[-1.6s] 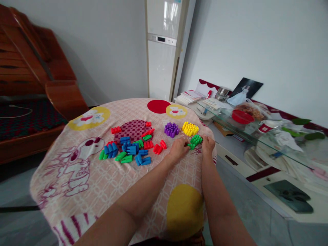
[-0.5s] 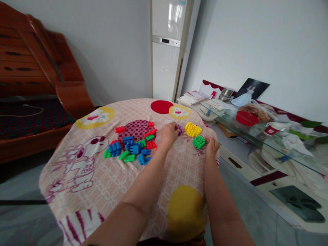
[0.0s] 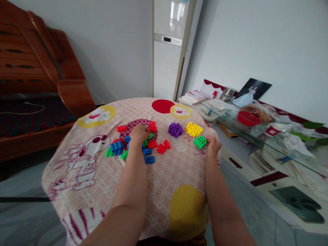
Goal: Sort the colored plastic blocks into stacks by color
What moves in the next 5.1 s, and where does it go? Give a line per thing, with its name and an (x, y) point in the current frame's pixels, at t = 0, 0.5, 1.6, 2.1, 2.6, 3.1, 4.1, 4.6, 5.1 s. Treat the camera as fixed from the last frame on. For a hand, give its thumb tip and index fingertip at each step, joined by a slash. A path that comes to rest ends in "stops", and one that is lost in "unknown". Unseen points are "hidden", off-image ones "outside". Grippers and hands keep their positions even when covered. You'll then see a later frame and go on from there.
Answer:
green plastic block: (151, 136) (159, 131) hidden hidden hidden hidden hidden hidden hidden
green plastic block: (145, 143) (145, 143) (145, 143) (146, 142) (182, 129) (194, 135) hidden hidden hidden
left hand: (148, 136)/(149, 134) (158, 133)/(158, 130) (179, 136)/(181, 134) (148, 144)/(145, 141) (177, 130)/(178, 127) (190, 138)/(190, 135) (167, 134)/(171, 129) (122, 147)/(124, 140) (113, 149)/(113, 147)

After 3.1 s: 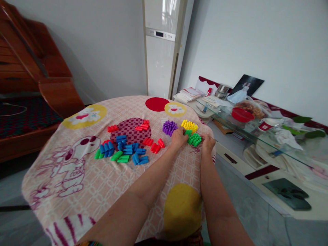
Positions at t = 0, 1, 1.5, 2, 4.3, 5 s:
green plastic block: (123, 159) (123, 159) (123, 159) (123, 159) (166, 141) hidden
left hand: (185, 136)/(185, 133) (160, 133)/(165, 128) (113, 148)/(115, 141) (103, 151)/(103, 149) (166, 141)/(169, 137) (184, 137)/(185, 137)

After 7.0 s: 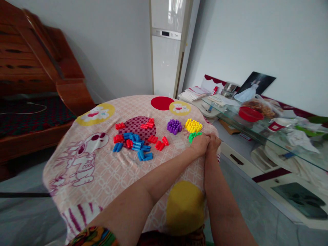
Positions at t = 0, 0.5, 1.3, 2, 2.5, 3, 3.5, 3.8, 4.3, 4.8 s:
red plastic block: (165, 141) (169, 141) (174, 143) (176, 140) (179, 139) stops
red plastic block: (160, 146) (160, 146) (160, 146) (164, 143) (170, 144) (172, 142) (173, 141) (175, 140) stops
red plastic block: (147, 125) (147, 125) (147, 125) (147, 125) (147, 125) (147, 125) (147, 125) (147, 125) (152, 126) (155, 131)
left hand: (206, 141)/(207, 142) (168, 135)/(171, 132) (162, 139)/(163, 139) (165, 145)/(169, 137) (168, 143)/(171, 144) (173, 148)/(176, 138) (175, 148)/(174, 142) (176, 146)/(177, 140) (155, 130)/(155, 121) (153, 133)/(155, 128)
right hand: (214, 131)/(205, 136) (218, 134)/(210, 135) (175, 137)/(175, 138) (178, 142)/(174, 135) (178, 141)/(180, 142) (178, 143)/(176, 140) (178, 145)/(178, 142) (178, 145)/(177, 141) (183, 145)/(179, 137) (183, 144)/(180, 137)

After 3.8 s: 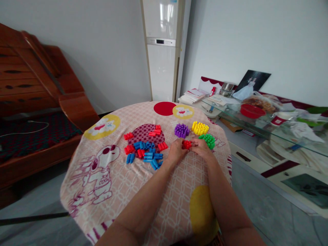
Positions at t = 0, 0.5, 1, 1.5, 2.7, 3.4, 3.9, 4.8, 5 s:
red plastic block: (155, 133) (161, 133) (164, 137) (168, 134) (174, 143) (183, 145) (184, 147) hidden hidden
red plastic block: (162, 146) (162, 146) (162, 146) (162, 146) (162, 146) (162, 146) (169, 144) (180, 141) (180, 141)
left hand: (187, 150)/(187, 144) (163, 137)/(163, 127) (162, 139)/(163, 134) (169, 137)/(170, 132) (174, 145)/(176, 143) (183, 152)/(183, 145) (170, 145)/(171, 137) (178, 142)/(180, 140) (177, 143)/(182, 140)

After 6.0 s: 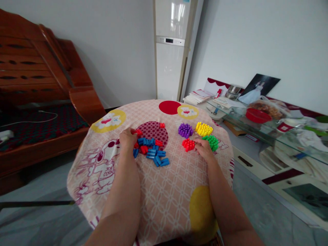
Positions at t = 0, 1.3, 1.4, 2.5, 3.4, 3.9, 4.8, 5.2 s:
red plastic block: (159, 143) (159, 143) (159, 143) (182, 142) hidden hidden hidden hidden
red plastic block: (136, 145) (136, 145) (136, 145) (136, 145) (136, 145) (134, 143) (180, 145) (182, 144)
left hand: (135, 134)/(134, 133) (191, 147)/(193, 146) (191, 148)/(192, 146) (179, 145)/(180, 143) (161, 141)/(163, 138) (136, 144)/(133, 144) (181, 142)/(181, 144) (182, 140)/(180, 144)

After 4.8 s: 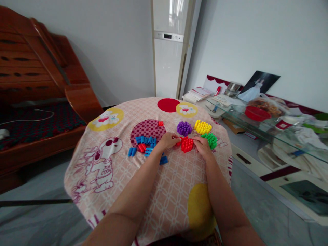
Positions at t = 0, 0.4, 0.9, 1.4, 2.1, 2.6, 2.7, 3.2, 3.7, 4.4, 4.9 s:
red plastic block: (178, 143) (180, 142) (179, 139) (175, 144) (179, 140) (182, 137) (182, 138) (181, 138) stops
left hand: (179, 140)/(179, 142) (180, 138)/(179, 142) (179, 139)/(181, 138) (174, 142)/(174, 139) (178, 146)/(175, 142) (180, 139)/(178, 141) (180, 136)/(178, 141) (179, 143)/(181, 135) (177, 145)/(182, 139) (164, 130)/(165, 122) (160, 128)/(160, 127)

